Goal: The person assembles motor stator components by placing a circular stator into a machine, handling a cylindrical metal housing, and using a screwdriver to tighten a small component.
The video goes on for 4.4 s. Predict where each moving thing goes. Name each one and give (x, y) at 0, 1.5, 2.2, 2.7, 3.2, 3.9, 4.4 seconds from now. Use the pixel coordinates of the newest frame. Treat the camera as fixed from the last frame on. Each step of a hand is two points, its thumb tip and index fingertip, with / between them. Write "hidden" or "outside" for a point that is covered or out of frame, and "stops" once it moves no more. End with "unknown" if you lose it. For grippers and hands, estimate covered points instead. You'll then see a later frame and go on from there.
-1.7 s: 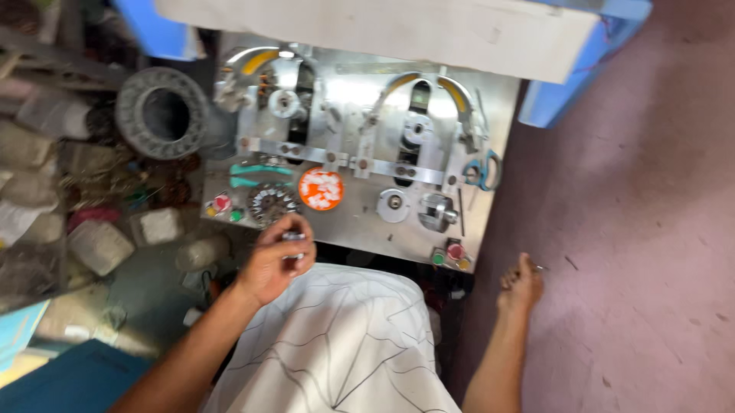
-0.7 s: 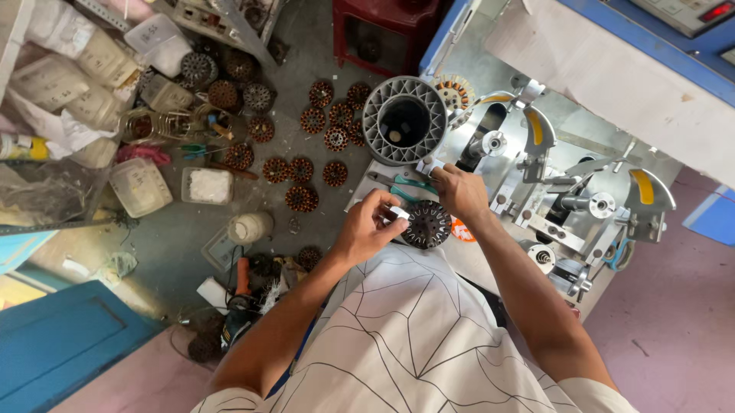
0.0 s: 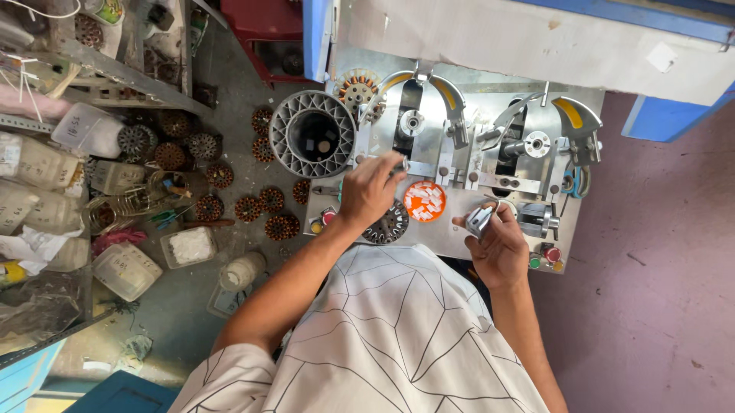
small steel jaw block: (479, 219) (620, 281) (572, 246) (533, 274) (461, 283) (402, 205) (426, 204)
dark stator with shaft: (387, 223) (387, 223) (404, 217) (423, 256) (399, 265) (373, 186) (387, 198)
silver hex key: hidden (642, 274) (601, 231) (593, 284) (481, 329) hidden hidden
left hand: (401, 176)/(396, 161) (431, 234)/(408, 196) (425, 212)/(409, 197) (460, 243)/(463, 216) (425, 264)/(418, 243) (389, 166)/(374, 169) (394, 185)/(382, 175)
right hand: (495, 216)/(492, 210) (617, 289)/(622, 268) (594, 263)/(563, 227) (525, 294)/(554, 244) (445, 296)/(478, 264) (395, 234)/(402, 186) (427, 217)/(433, 198)

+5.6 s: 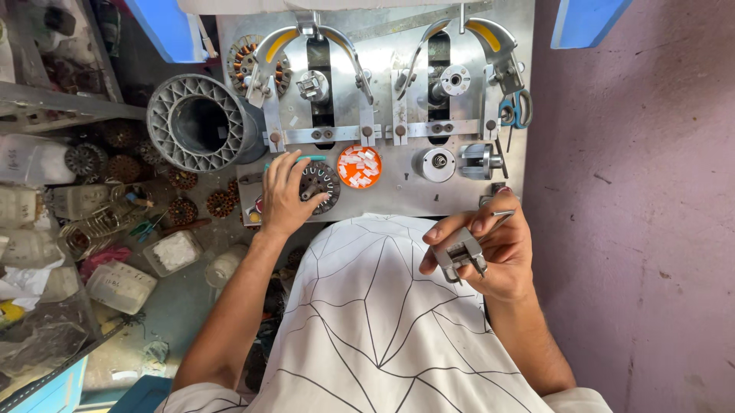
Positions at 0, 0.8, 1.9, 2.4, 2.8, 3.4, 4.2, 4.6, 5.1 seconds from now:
small steel jaw block: (459, 254) (367, 212) (470, 191) (474, 179) (457, 166) (420, 171) (424, 207) stops
silver hex key: (502, 215) (420, 184) hidden hidden hidden hidden (395, 178) stops
dark hex key: hidden hidden (509, 142) (556, 148) (486, 178) (449, 181) (464, 192) (492, 207) (487, 161)
left hand: (326, 195)/(307, 157) (351, 191)/(371, 208) (456, 164)/(474, 183) (468, 159)/(472, 169) (450, 164)/(457, 152) (432, 183)/(422, 157) (411, 159)/(435, 204) (418, 163)/(434, 187) (415, 165)/(430, 185)
right hand: (464, 270)/(479, 227) (426, 202)/(423, 194) (509, 159)/(518, 160) (568, 170)/(574, 159) (506, 193)/(510, 183) (456, 207)/(458, 198) (475, 209)/(454, 205) (476, 209)/(486, 205) (461, 218)/(455, 217)

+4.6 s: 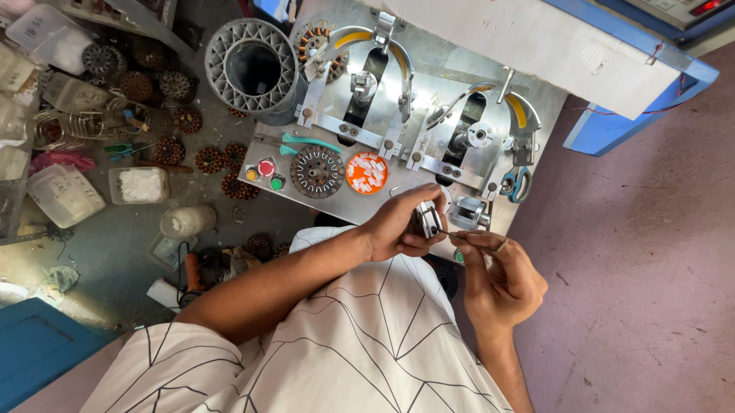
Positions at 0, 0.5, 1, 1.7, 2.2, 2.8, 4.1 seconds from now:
small steel jaw block: (428, 219) (425, 220) (458, 144) outside outside (429, 140) (378, 238)
dark hex key: (482, 244) (497, 200) (517, 143) hidden outside (444, 157) (402, 277)
left hand: (434, 185)/(438, 211) (432, 184)/(435, 208) (464, 89)/(469, 126) unknown
right hand: (468, 242)/(478, 241) (454, 240)/(449, 237) (507, 161)/(503, 153) unknown

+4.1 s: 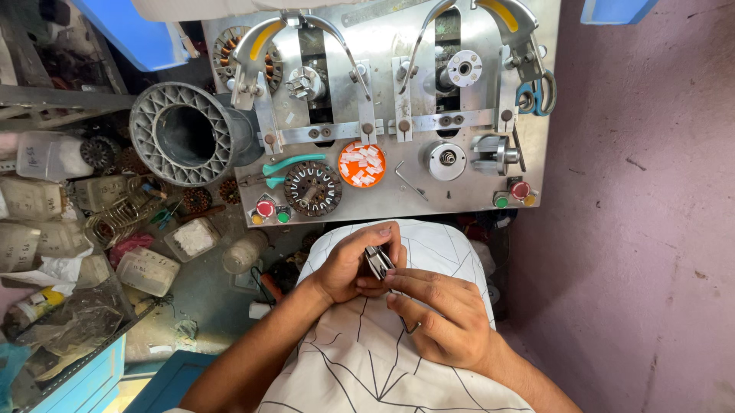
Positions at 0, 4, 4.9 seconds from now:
small steel jaw block: (378, 262) (305, 248) (397, 213)
dark hex key: (405, 322) hidden (482, 287)
left hand: (384, 231)/(389, 257) (293, 222)/(309, 237) (372, 173)/(405, 198)

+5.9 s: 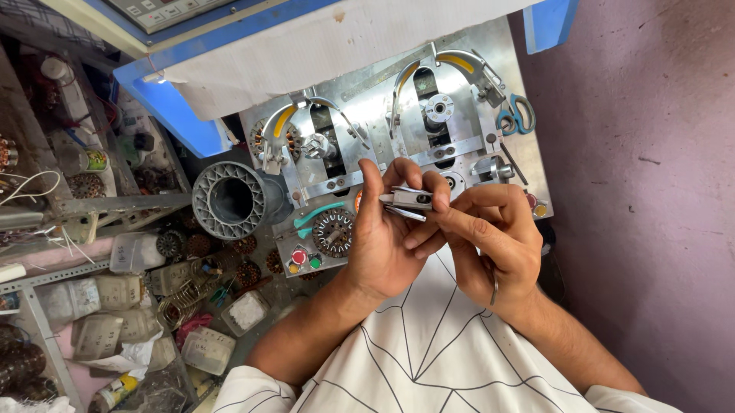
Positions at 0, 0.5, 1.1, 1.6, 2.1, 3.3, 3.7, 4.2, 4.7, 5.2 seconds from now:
small steel jaw block: (409, 202) (427, 202) (432, 200) (435, 193) (442, 207) (419, 214) (429, 248) (421, 232) (427, 196) (427, 195)
dark hex key: (495, 287) (524, 290) (523, 272) (523, 253) (570, 240) (515, 285) (523, 295) (515, 297) (496, 200) (508, 202)
left hand: (359, 162)/(413, 186) (371, 156)/(426, 192) (384, 159)/(437, 195) (382, 157)/(436, 188) (408, 176)/(441, 199) (414, 209)/(427, 211) (448, 294)/(423, 237) (445, 271)/(422, 223) (462, 199)/(428, 178) (424, 189)/(426, 186)
right hand: (450, 218)/(436, 208) (460, 217)/(460, 213) (461, 198)/(465, 192) (462, 192)/(476, 186) (458, 219)/(474, 201) (445, 234)/(449, 231) (455, 275)/(458, 261) (456, 255)/(453, 243) (471, 206)/(440, 190) (458, 212)/(455, 207)

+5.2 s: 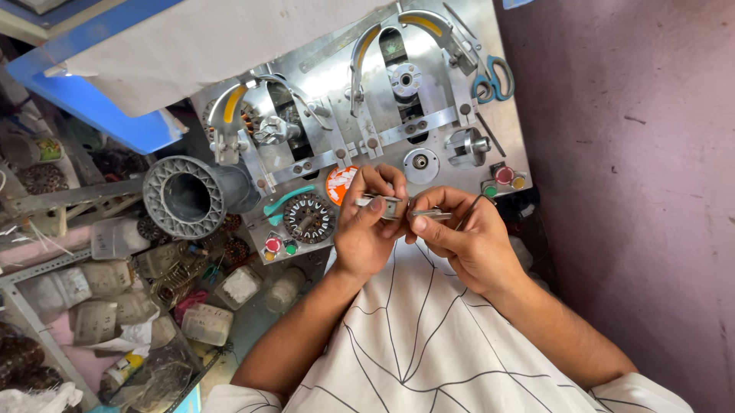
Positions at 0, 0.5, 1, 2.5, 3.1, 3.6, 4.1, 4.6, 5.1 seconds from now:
small steel jaw block: (382, 206) (346, 217) hidden hidden (427, 215) (423, 203) (401, 194) (395, 196) (392, 195)
dark hex key: (474, 206) (532, 180) (518, 184) (506, 178) (498, 180) (498, 173) (455, 168) (434, 162) (432, 168)
left hand: (377, 202)/(382, 194) (357, 221)/(348, 211) (425, 209)/(420, 202) (456, 205)/(456, 206) (449, 197)/(431, 189) (407, 193)/(411, 177) (426, 210)/(396, 187) (419, 215)/(403, 180) (386, 204)/(397, 179)
right hand: (420, 221)/(418, 212) (497, 187)/(510, 173) (492, 203)/(489, 196) (468, 199)/(475, 190) (461, 195)/(467, 183) (461, 183)/(475, 165) (419, 179)/(440, 158) (404, 183)/(426, 158) (405, 191)/(406, 162)

